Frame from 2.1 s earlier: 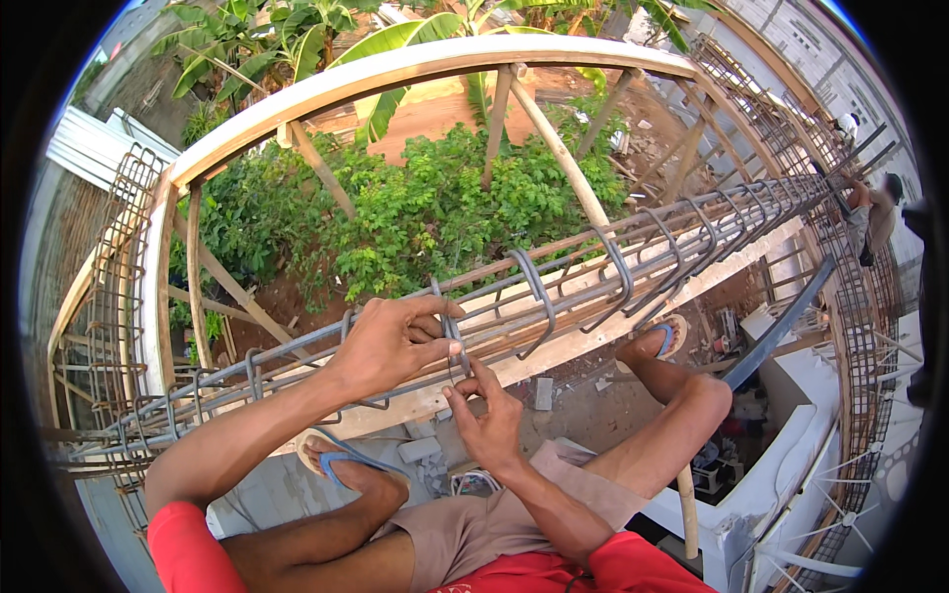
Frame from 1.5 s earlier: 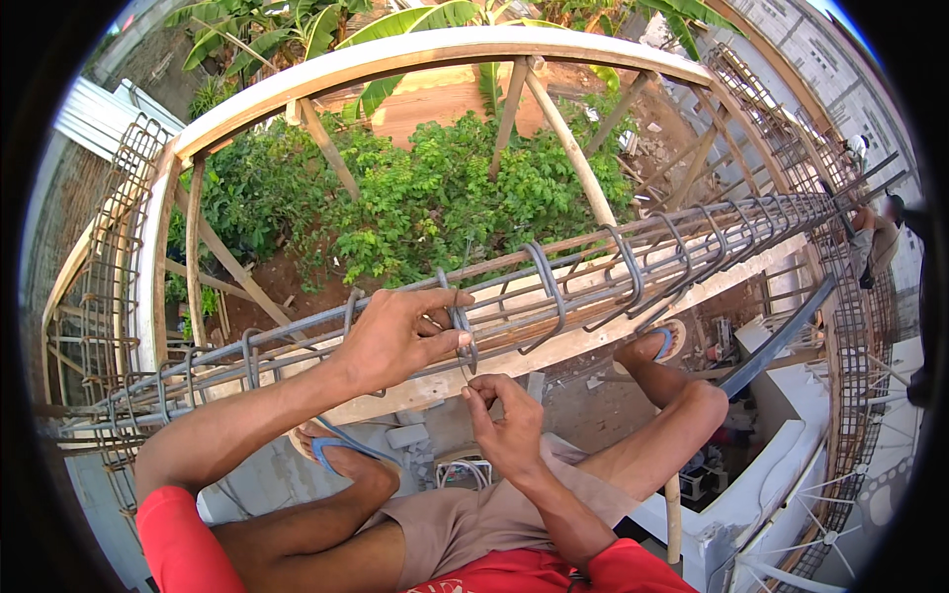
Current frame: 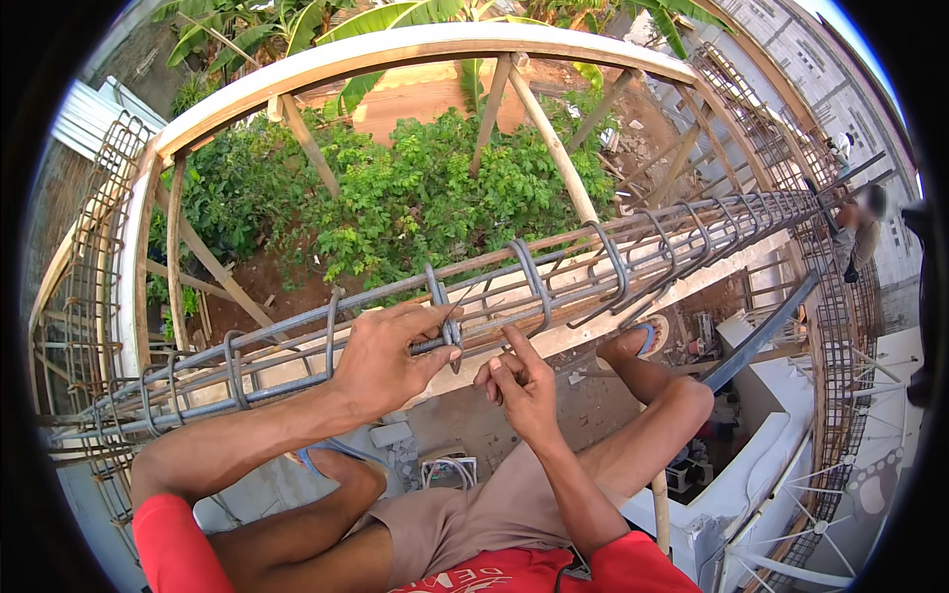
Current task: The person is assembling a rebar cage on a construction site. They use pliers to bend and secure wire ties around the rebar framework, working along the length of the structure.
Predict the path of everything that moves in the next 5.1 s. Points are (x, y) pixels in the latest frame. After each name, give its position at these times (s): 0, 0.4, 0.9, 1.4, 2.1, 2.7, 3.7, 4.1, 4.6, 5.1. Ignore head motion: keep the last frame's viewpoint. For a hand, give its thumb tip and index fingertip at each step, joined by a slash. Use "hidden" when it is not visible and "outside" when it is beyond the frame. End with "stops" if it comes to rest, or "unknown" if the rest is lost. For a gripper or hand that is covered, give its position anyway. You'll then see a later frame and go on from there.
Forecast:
short piece of tie wire: (469, 323) (460, 333) (447, 338) (438, 330) (433, 324) (441, 331) (430, 337) stops
left hand: (446, 358)/(454, 309) (449, 355)/(440, 316) (435, 360)/(450, 336) (417, 351)/(433, 337) (427, 323)/(421, 337) (435, 330)/(427, 346) stops
right hand: (493, 357)/(497, 321) (476, 363)/(480, 343) (480, 395)/(474, 370) (440, 394)/(454, 363) (450, 343)/(454, 311) (462, 358)/(467, 335) (615, 339)/(613, 334) (647, 335)/(647, 331) (623, 305)/(646, 316) (625, 316)/(659, 312)

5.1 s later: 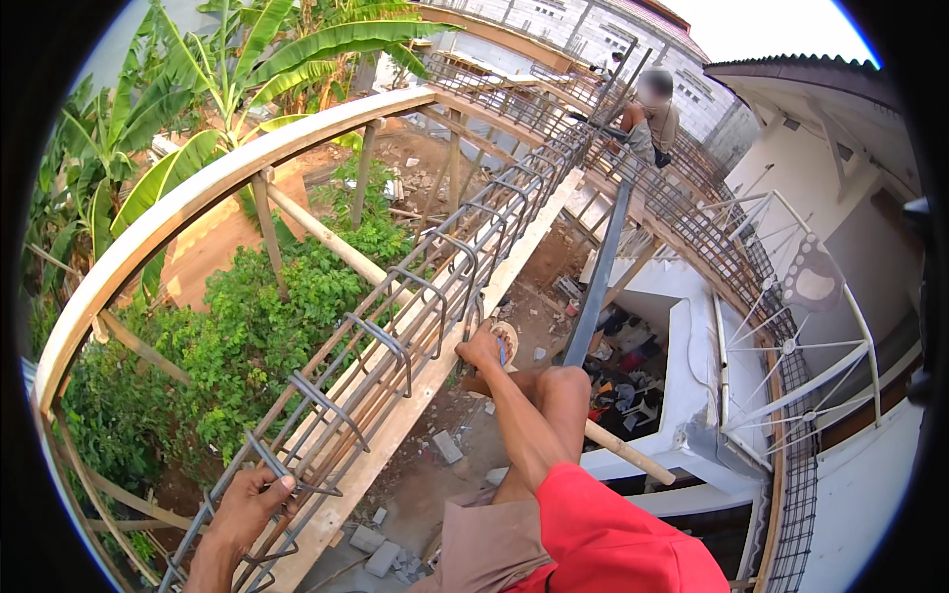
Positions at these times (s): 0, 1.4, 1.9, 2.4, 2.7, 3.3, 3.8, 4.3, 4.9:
steel pliers with black and orange handles: (473, 319) (319, 548) (273, 558) (327, 506) (336, 516) (338, 505) (295, 463) (371, 507) (353, 501)
short piece of tie wire: (292, 485) (321, 466) (298, 491) (309, 475) (307, 470) (305, 474) (304, 471) (315, 465) (303, 474)
left hand: (290, 479)/(297, 493) (311, 445)/(325, 457) (312, 439)/(320, 458) (318, 447)/(316, 458) (313, 443)/(321, 457) (308, 441)/(319, 457) (315, 442)/(319, 463) (322, 451)/(313, 469) (297, 449)/(309, 467)
right hand: (460, 349)/(489, 323) (481, 518)/(443, 510) (429, 509)/(386, 485) (449, 425)/(387, 409) (451, 484)/(426, 440) (457, 464)/(428, 457) (379, 387)/(297, 367) (441, 474)/(456, 482) (449, 480)/(423, 441)

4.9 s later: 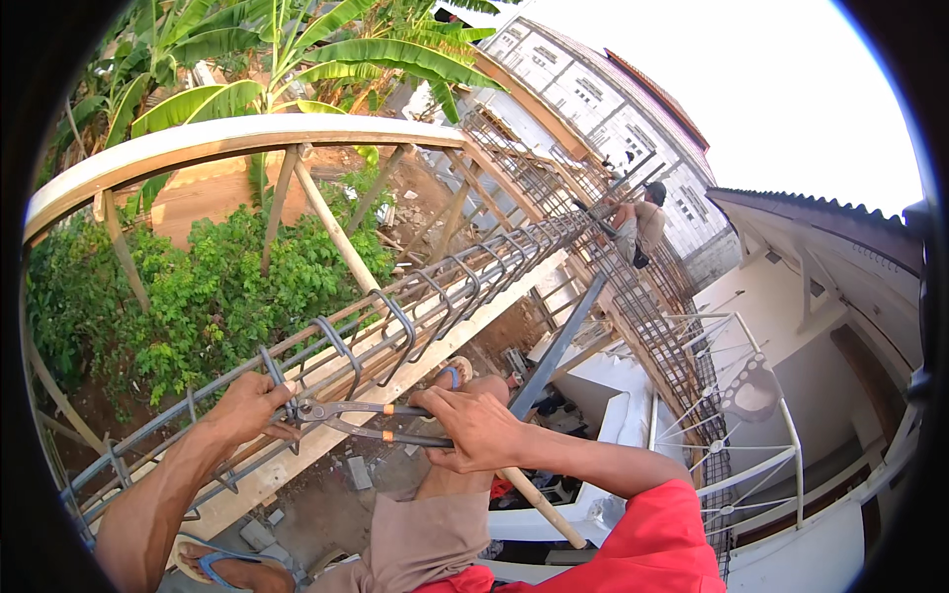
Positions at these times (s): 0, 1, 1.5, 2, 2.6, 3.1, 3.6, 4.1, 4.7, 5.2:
steel pliers with black and orange handles: (371, 421) (378, 446) (389, 513) (386, 433) (372, 404) (382, 393) (374, 417) stops
left hand: (291, 385)/(291, 408) (283, 411)/(274, 398) (304, 492)/(317, 472) (219, 481)/(219, 461) unknown
right hand: (426, 447)/(417, 405) (442, 497)/(429, 456) (429, 532)/(409, 520) (394, 467)/(403, 454) (369, 415)/(375, 388) (372, 402)/(380, 379) (353, 481)/(345, 473) (197, 551)/(190, 545) (199, 540)/(198, 544) (199, 538)/(206, 548)

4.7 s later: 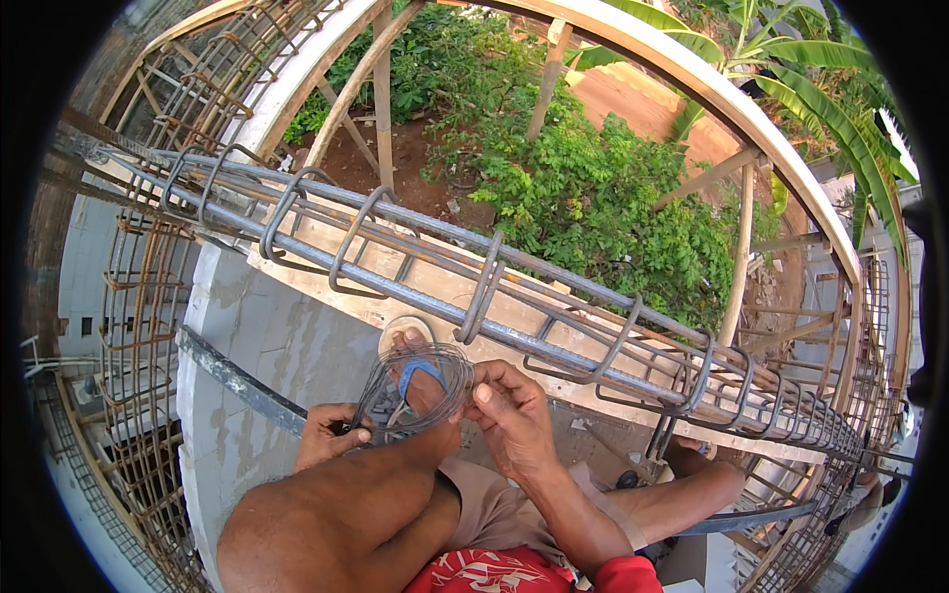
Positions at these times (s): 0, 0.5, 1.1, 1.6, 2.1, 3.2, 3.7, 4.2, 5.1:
coil of thin tie wire: (412, 388) (414, 395) (280, 394) (265, 274) (241, 301) hidden hidden hidden hidden
long strand of tie wire: hidden hidden hidden hidden hidden (763, 398) (792, 427) (787, 415) (790, 418)
left hand: (370, 435)/(366, 430) (375, 434)/(370, 435) (265, 416)/(275, 434) (254, 316)/(259, 330) (187, 256)/(205, 234) (829, 386)/(805, 400) (788, 427)/(772, 418) (783, 410)/(770, 395) (793, 417)/(781, 402)

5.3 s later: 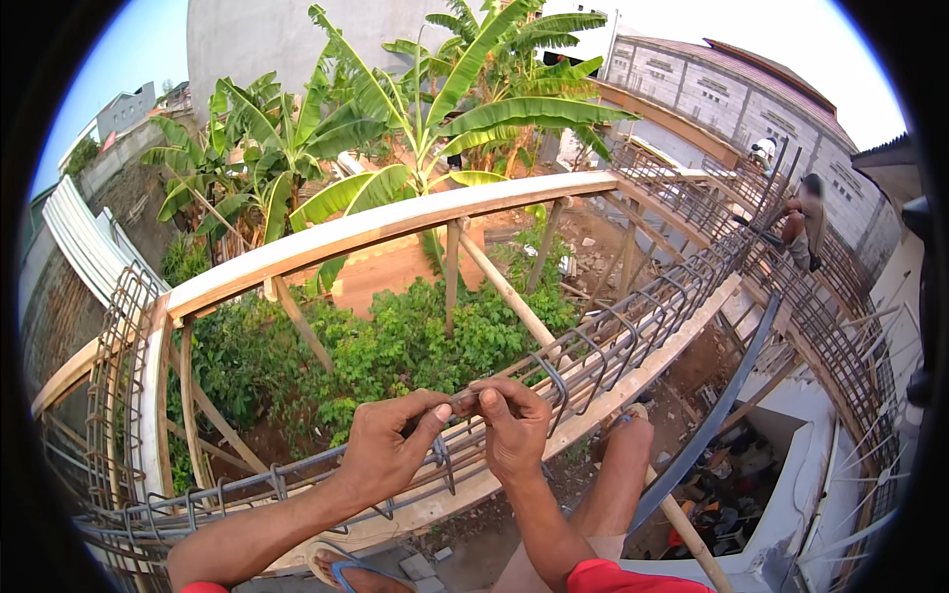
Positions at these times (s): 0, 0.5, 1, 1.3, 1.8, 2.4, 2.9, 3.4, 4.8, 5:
long strand of tie wire: (454, 403) (454, 399) (469, 398) (424, 412) (414, 432) (408, 413) (399, 427) (396, 430) (307, 428) (338, 317)
left hand: (445, 412)/(447, 405) (439, 408)/(443, 404) (435, 425)/(443, 432) (397, 417)/(404, 419) (397, 425)/(402, 412) (375, 457)/(384, 438) (366, 465)/(374, 448) (349, 457)/(352, 439) (251, 389)/(235, 389) (251, 402)/(208, 393)
right hand: (484, 393)/(472, 384) (500, 392)/(477, 379) (507, 369)/(500, 367) (474, 375)/(473, 346) (444, 458)/(438, 450) (438, 421)/(432, 405) (453, 439)/(431, 417) (458, 440)/(438, 419) (427, 479)/(382, 482) (443, 271)/(442, 245)

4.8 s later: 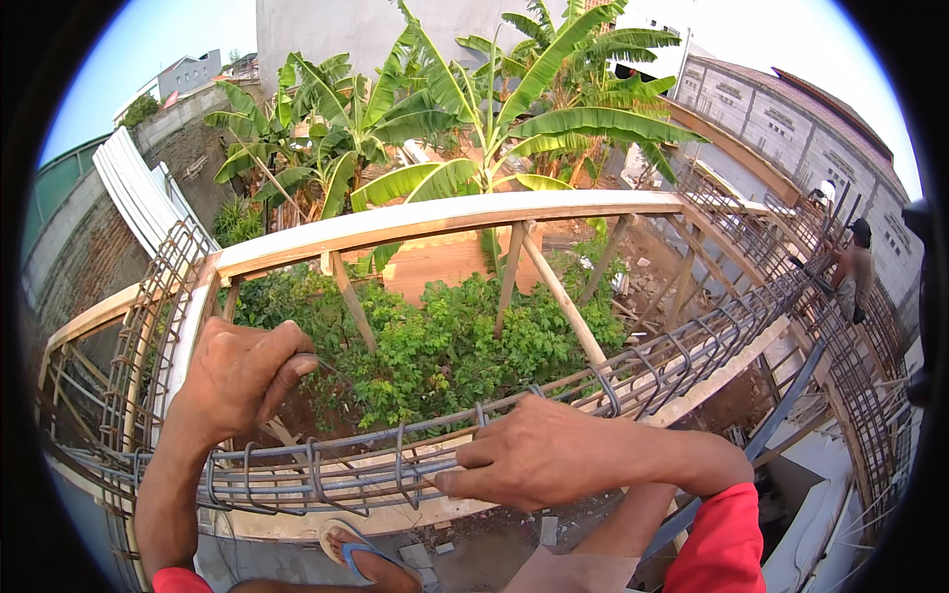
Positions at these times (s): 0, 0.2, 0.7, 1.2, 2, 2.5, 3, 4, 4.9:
long strand of tie wire: (371, 412) (444, 305) (404, 313) (418, 468) (469, 286) (688, 301) (576, 279) hidden hidden
left hand: (315, 364)/(296, 361) (321, 380)/(273, 363) (293, 322)/(250, 300) (304, 376)/(265, 357) (319, 304)/(303, 306) unknown
right hand: (485, 480)/(439, 477) (561, 275)/(566, 249) (545, 334)/(542, 330) (573, 503)/(560, 501) (626, 330)/(607, 319) (826, 373)/(828, 357) (731, 438)/(735, 431) (547, 431)/(554, 410) (562, 445)/(557, 436)

